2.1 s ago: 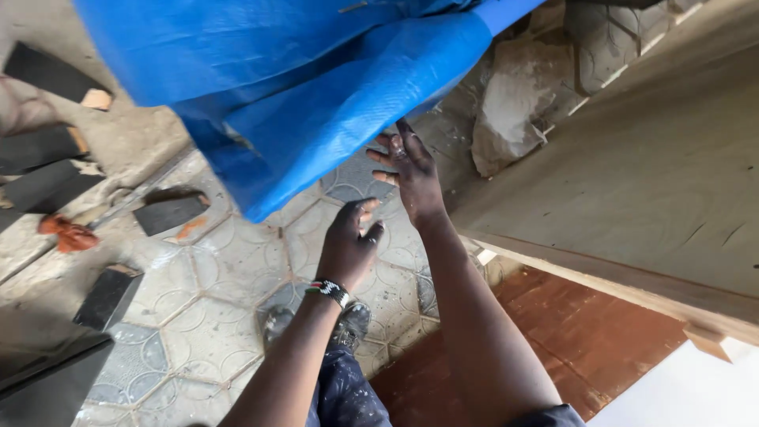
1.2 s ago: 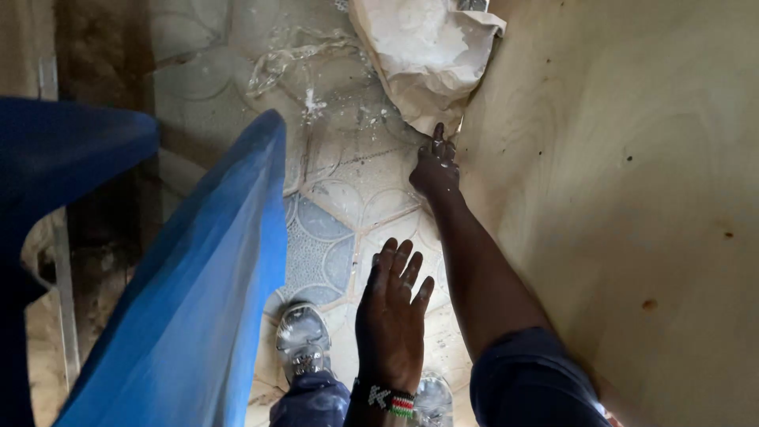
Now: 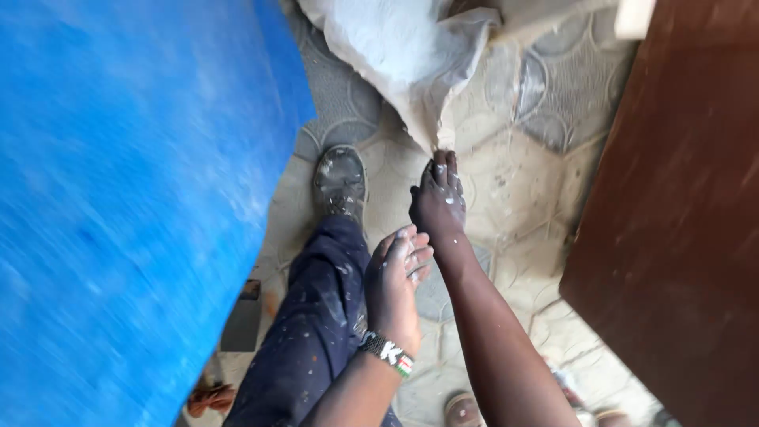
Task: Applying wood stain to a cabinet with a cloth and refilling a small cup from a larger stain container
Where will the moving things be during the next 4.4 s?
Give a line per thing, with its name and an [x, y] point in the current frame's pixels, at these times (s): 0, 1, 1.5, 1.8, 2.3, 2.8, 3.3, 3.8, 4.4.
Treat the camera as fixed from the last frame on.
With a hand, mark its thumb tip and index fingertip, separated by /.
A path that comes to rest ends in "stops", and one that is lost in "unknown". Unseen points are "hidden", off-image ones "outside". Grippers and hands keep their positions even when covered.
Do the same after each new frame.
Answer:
brown paper sheet with white powder: [397, 47] [446, 221] [446, 221] [446, 221] [446, 221] [446, 221] [446, 221] [446, 221] [439, 212]
small white plastic cup: hidden outside outside outside [418, 329] [389, 297] [388, 286] [448, 270] [454, 256]
left hand: [405, 234]/[414, 230] [427, 384]/[424, 373] outside [498, 416]/[491, 390] [399, 328]/[395, 301] [383, 297]/[382, 276] [387, 283]/[372, 265] [374, 263]/[359, 247] [391, 203]/[379, 197]
right hand: [413, 190]/[431, 164] [400, 355]/[393, 352] outside outside [413, 365]/[418, 365] [392, 325]/[401, 290] [384, 279]/[392, 293] [438, 265]/[464, 276] [442, 251]/[473, 261]

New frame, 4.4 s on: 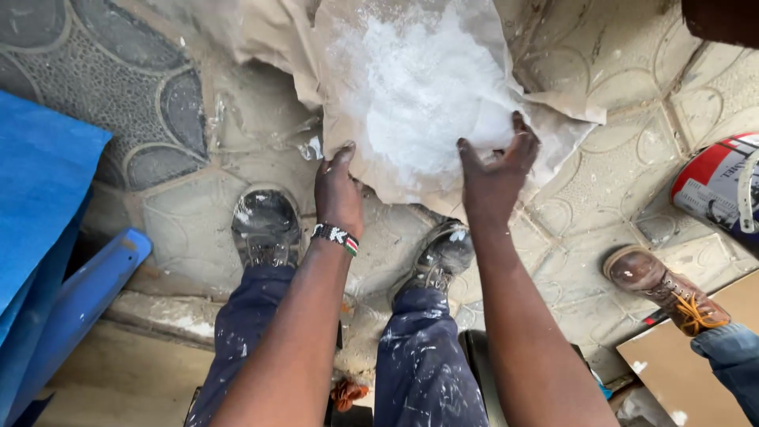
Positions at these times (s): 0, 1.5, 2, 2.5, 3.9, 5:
brown paper sheet with white powder: [421, 95] [401, 99] [403, 102] [407, 107] [403, 100] [391, 94]
small white plastic cup: [493, 126] [446, 158] [463, 182] [421, 193] [448, 137] [469, 79]
left hand: [355, 140]/[347, 139] [360, 170]/[356, 180] [360, 175]/[364, 201] [398, 171]/[400, 170] [342, 157]/[318, 173] [345, 154]/[331, 129]
right hand: [466, 138]/[521, 115] [458, 171]/[463, 161] [479, 187]/[473, 163] [431, 182]/[428, 171] [462, 142]/[472, 126] [468, 97]/[478, 103]

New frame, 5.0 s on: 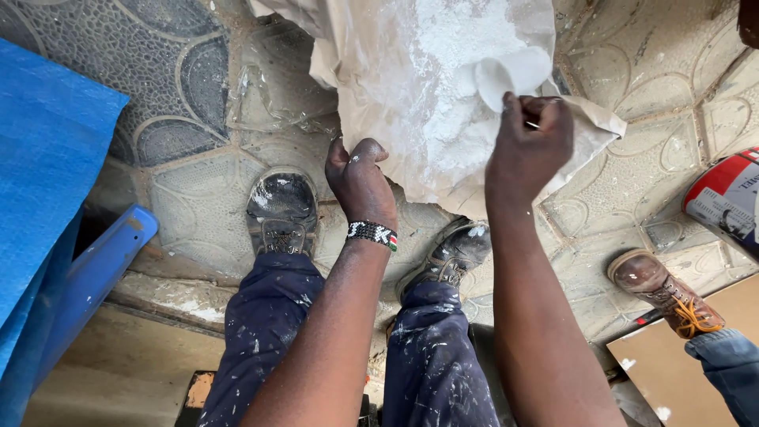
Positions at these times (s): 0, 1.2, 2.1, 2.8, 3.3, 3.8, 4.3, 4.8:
brown paper sheet with white powder: [439, 89] [381, 97] [323, 93] [323, 93] [323, 93] [323, 93] hidden hidden
small white plastic cup: [512, 77] [451, 179] [422, 221] [430, 251] [588, 409] outside outside outside
left hand: [382, 149]/[369, 121] [301, 144]/[297, 156] [357, 341]/[360, 328] [346, 320]/[351, 293] outside/[629, 404] outside outside outside
right hand: [513, 97]/[523, 103] [473, 192]/[486, 196] [426, 239]/[453, 215] [450, 259]/[451, 230] [586, 370]/[582, 349] outside outside unknown

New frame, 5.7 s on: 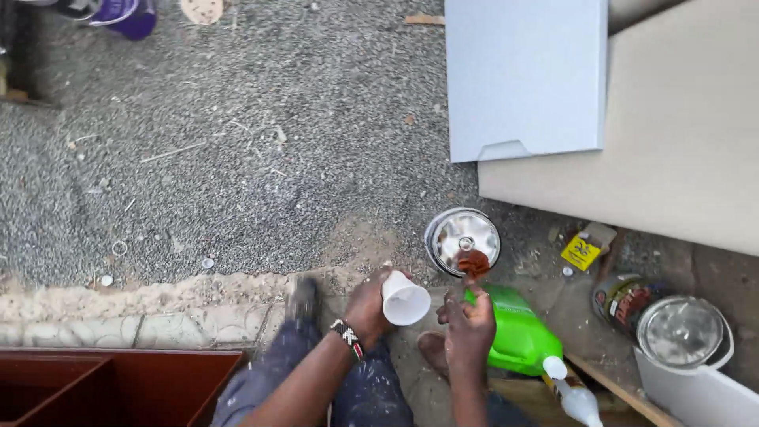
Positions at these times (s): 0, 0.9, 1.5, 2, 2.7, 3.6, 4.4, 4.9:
small white plastic cup: [404, 299] [388, 218] [385, 242] [370, 266] [411, 220] [434, 194] [457, 198] [403, 218]
large can of dark wood stain: [457, 244] [457, 244] [457, 244] [457, 244] [457, 244] [434, 217] [441, 233] [341, 243]
round shiny metal lid: [466, 243] [446, 244] [446, 240] [399, 290] [420, 299] stops
crumpled red-brown stained cloth: [472, 262] [449, 269] [447, 267] [387, 312] [408, 312] stops
left hand: [400, 294]/[410, 280] [390, 211]/[404, 212] [390, 234]/[401, 237] [378, 267]/[385, 259] [433, 204]/[428, 219] [452, 175]/[452, 186] [477, 182]/[475, 197] [431, 219]/[421, 230]
right hand: [448, 296]/[465, 280] [435, 276]/[431, 273] [436, 270]/[434, 273] [369, 293]/[369, 299] [414, 233]/[416, 241] [414, 222]/[424, 232] [420, 230]/[422, 247] [330, 213]/[330, 222]

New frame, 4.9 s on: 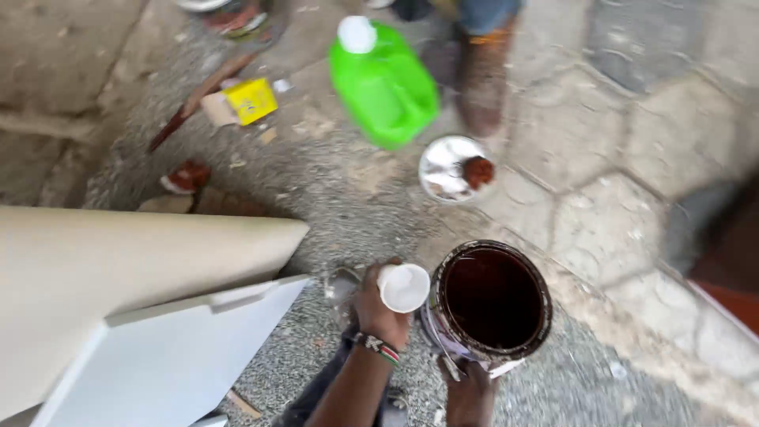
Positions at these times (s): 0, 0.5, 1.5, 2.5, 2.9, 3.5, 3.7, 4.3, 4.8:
small white plastic cup: [403, 287] [490, 341] [549, 341] [547, 361] [544, 358] [545, 365] stops
large can of dark wood stain: [486, 304] [562, 364] outside outside outside outside outside outside outside
left hand: [377, 259]/[396, 256] [474, 322]/[472, 334] [559, 324]/[545, 330] [576, 354]/[561, 362] [566, 348]/[552, 356] [568, 359]/[554, 365] stops
right hand: [468, 356]/[476, 343] outside/[568, 417] outside outside outside outside outside outside outside

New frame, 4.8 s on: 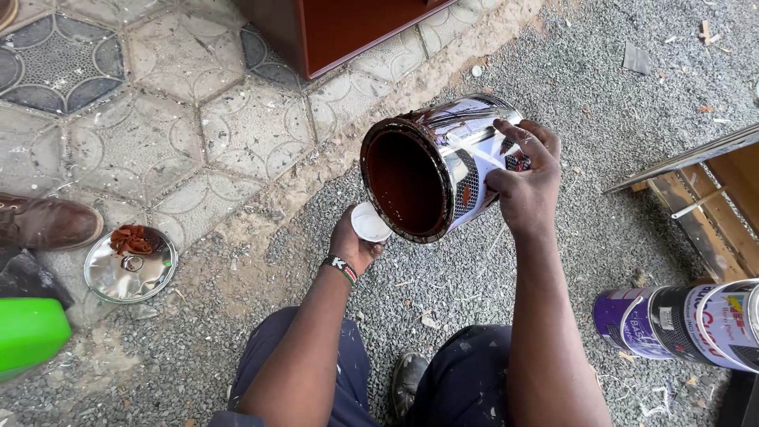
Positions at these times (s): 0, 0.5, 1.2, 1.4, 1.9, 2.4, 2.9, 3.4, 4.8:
small white plastic cup: [370, 223] [373, 222] [374, 222] [375, 223] [373, 222] [371, 220] [365, 219] [366, 218] [340, 208]
large can of dark wood stain: [439, 168] [442, 165] [442, 161] [442, 161] [439, 161] [439, 165] [431, 162] [428, 160] [417, 161]
left hand: [359, 202]/[371, 215] [360, 201]/[374, 214] [364, 200]/[378, 213] [363, 201]/[377, 214] [362, 201]/[375, 217] [359, 201]/[372, 216] [353, 201]/[365, 215] [355, 202]/[367, 215] [335, 197]/[341, 203]
right hand: [498, 182]/[502, 120] [498, 181]/[501, 117] [498, 180]/[501, 114] [497, 181]/[498, 115] [496, 180]/[499, 114] [497, 182]/[499, 116] [491, 179]/[491, 111] [487, 178]/[487, 110] [469, 176]/[471, 143]

